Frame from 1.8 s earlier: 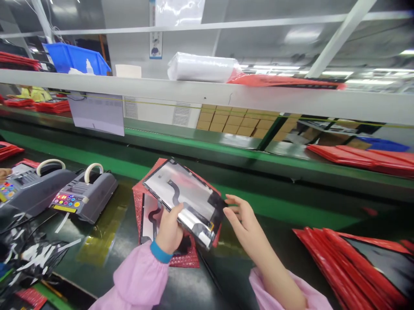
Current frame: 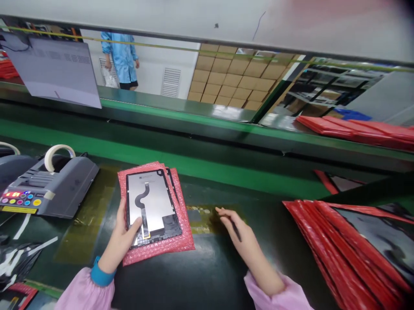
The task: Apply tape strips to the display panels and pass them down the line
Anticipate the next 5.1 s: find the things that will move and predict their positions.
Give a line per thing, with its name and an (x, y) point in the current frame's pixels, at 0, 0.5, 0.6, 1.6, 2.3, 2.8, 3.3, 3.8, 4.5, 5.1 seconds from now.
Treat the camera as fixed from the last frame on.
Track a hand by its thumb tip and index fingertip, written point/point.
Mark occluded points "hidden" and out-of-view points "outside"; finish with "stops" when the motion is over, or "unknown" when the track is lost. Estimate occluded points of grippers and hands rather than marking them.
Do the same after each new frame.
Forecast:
display panel on red bubble sleeve: (152, 206) (162, 202) (164, 203) (155, 205) (155, 205) (154, 203) (156, 204) stops
black tweezers: (234, 227) (254, 223) (244, 220) (242, 225) (198, 248) (189, 240) (189, 239) (185, 237) (158, 194) (176, 176)
white tape strip: hidden hidden hidden (105, 220) (94, 221) (139, 235) (146, 241) (163, 246) (150, 211) (152, 213)
left hand: (137, 215)/(123, 197) (147, 220)/(132, 199) (149, 222)/(133, 201) (83, 230)/(98, 219) (94, 229)/(105, 241) (144, 250)/(154, 234) (146, 253)/(160, 237) (163, 268)/(175, 263) (139, 230)/(152, 220) (143, 228)/(151, 216)
right hand: (222, 218)/(222, 219) (241, 212)/(236, 209) (229, 209)/(227, 209) (218, 212)/(222, 219) (183, 239)/(189, 251) (172, 234)/(178, 243) (171, 235)/(178, 243) (168, 245)/(181, 242) (143, 202)/(158, 197) (167, 177)/(178, 178)

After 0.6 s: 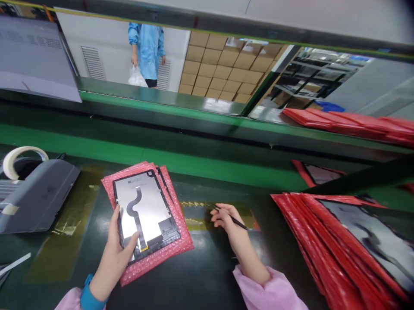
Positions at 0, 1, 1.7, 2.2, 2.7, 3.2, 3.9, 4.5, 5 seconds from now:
display panel on red bubble sleeve: (146, 213) (135, 216) (135, 216) (136, 212) (140, 211) (141, 212) (139, 210) (143, 210) (145, 211)
black tweezers: (233, 220) (232, 226) (186, 256) (177, 248) (177, 245) (170, 250) (142, 199) (163, 177) (182, 199)
white tape strip: hidden (84, 231) (69, 237) (123, 246) (132, 252) (148, 257) (135, 217) (138, 219) hidden
left hand: (135, 229)/(118, 207) (54, 248)/(77, 230) (67, 246)/(82, 258) (129, 262)/(139, 243) (131, 264)/(146, 246) (149, 281)/(162, 276) (123, 239)/(139, 226) (129, 236)/(138, 222) (130, 239)/(129, 219)
right hand: (219, 208)/(217, 207) (207, 212)/(212, 218) (171, 246)/(178, 257) (159, 242)/(167, 250) (159, 242)/(166, 249) (152, 259)/(167, 252) (127, 208)/(145, 201) (154, 178)/(166, 178) (169, 199)/(185, 199)

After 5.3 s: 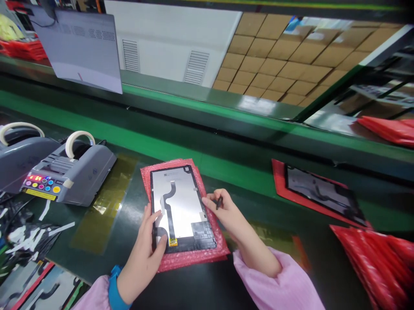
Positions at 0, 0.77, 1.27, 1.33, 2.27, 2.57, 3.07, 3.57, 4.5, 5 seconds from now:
display panel on red bubble sleeve: (181, 208) (224, 142) stops
display panel on red bubble sleeve: (320, 191) (309, 182) (295, 159) (303, 163) (186, 215) (187, 214) (182, 212) (181, 210) (181, 211) (178, 216)
black tweezers: (219, 203) (276, 177) (313, 159) (356, 158) (277, 237) (274, 237) (241, 270) (214, 266) (212, 268) (225, 283)
left hand: (160, 233)/(160, 213) (151, 210)/(155, 200) (206, 240)/(223, 218) (234, 251)/(252, 222) (171, 211)/(165, 197) (157, 221)/(144, 196) (172, 265)/(180, 244) (173, 261)/(179, 244) (172, 260)/(181, 247) (145, 254)/(153, 232)
right hand: (202, 199)/(217, 202) (243, 161)/(252, 157) (307, 170)/(315, 162) (329, 168)/(346, 161) (254, 219)/(258, 229) (251, 218)/(255, 230) (215, 248)/(222, 265) (191, 247)/(196, 263) (188, 248)/(194, 265) (206, 262)/(198, 260)

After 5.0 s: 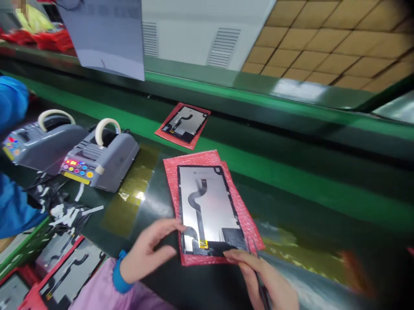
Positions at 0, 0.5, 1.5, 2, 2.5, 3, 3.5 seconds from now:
black tweezers: (262, 288) (270, 281) (213, 202) (218, 178) (361, 279) (365, 286) (282, 242)
white tape strip: (100, 170) (93, 199) (192, 205) (190, 208) hidden hidden hidden
white tape strip: hidden hidden (98, 170) (98, 170) (104, 183) (112, 197) (163, 196)
left hand: (174, 246)/(181, 224) (100, 208)/(99, 215) (185, 225)/(193, 213) (182, 225)/(192, 216) unknown
right hand: (238, 262)/(228, 259) (247, 259)/(234, 261) (190, 200)/(209, 199) (206, 175)/(220, 176) (341, 250)/(323, 252) (349, 254)/(320, 241) (258, 227)/(268, 234)

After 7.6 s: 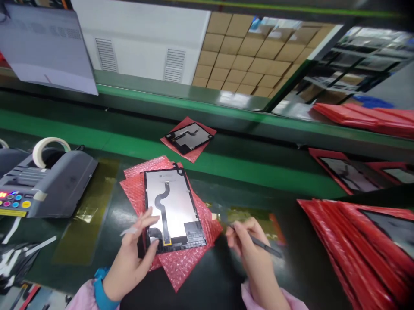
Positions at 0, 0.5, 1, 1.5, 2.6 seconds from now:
black tweezers: (260, 244) (206, 258) (202, 258) (221, 258) (170, 183)
white tape strip: (128, 232) (147, 247) (155, 255) (188, 262) (158, 209)
left hand: (151, 240)/(154, 222) (160, 252)/(165, 229) (160, 254)/(168, 240) (167, 280)/(190, 269) (148, 227)/(159, 216)
right hand: (234, 221)/(241, 236) (184, 241)/(191, 256) (180, 242)/(187, 257) (201, 272)/(204, 265) (158, 184)/(171, 180)

